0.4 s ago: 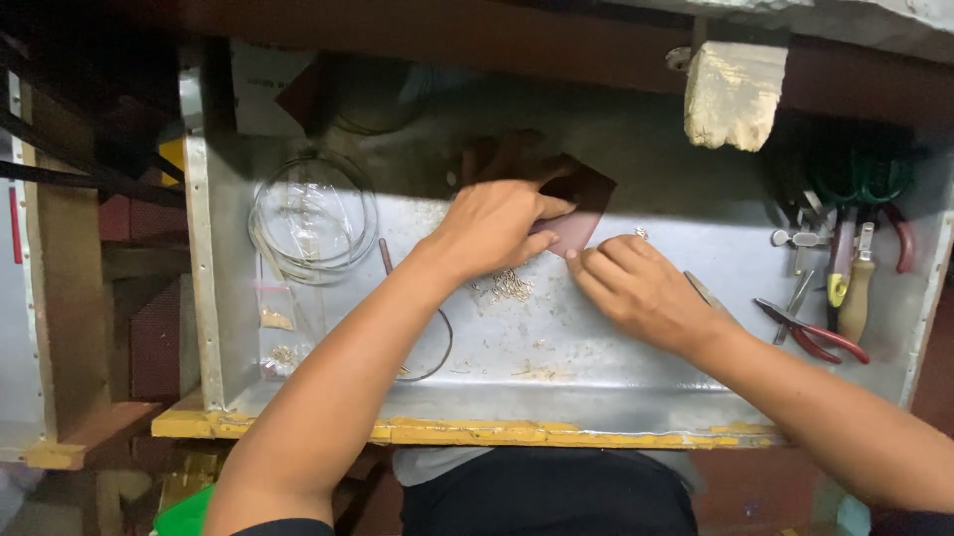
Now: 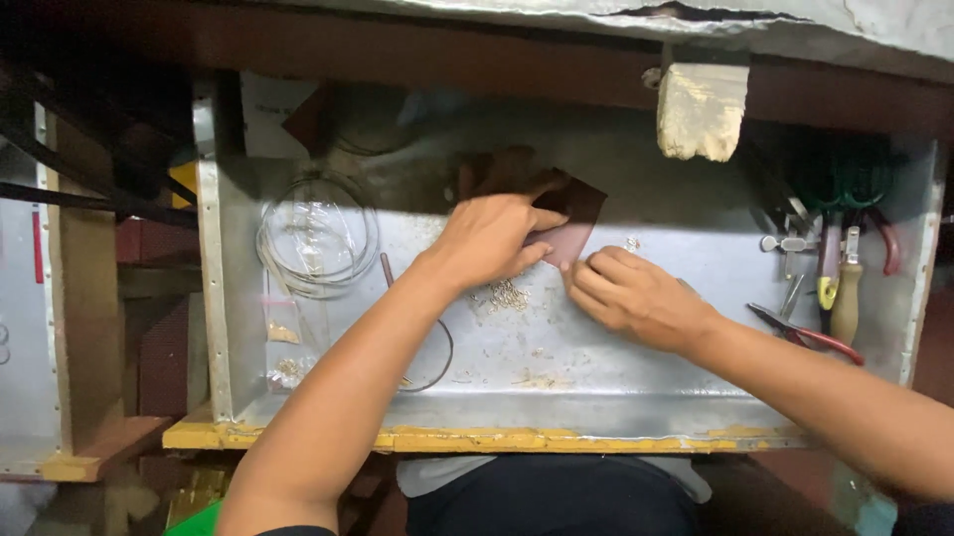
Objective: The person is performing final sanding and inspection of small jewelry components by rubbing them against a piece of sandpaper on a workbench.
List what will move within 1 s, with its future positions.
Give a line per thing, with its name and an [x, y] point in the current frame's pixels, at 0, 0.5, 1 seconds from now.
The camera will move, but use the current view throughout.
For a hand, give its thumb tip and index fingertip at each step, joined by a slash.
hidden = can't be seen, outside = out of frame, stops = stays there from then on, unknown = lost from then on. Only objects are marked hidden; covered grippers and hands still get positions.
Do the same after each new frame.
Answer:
small metal jewelry piece: [565, 266] [585, 230] [595, 222]
right hand: [574, 291]/[582, 285] [590, 257]/[594, 252] [618, 221]/[618, 242]

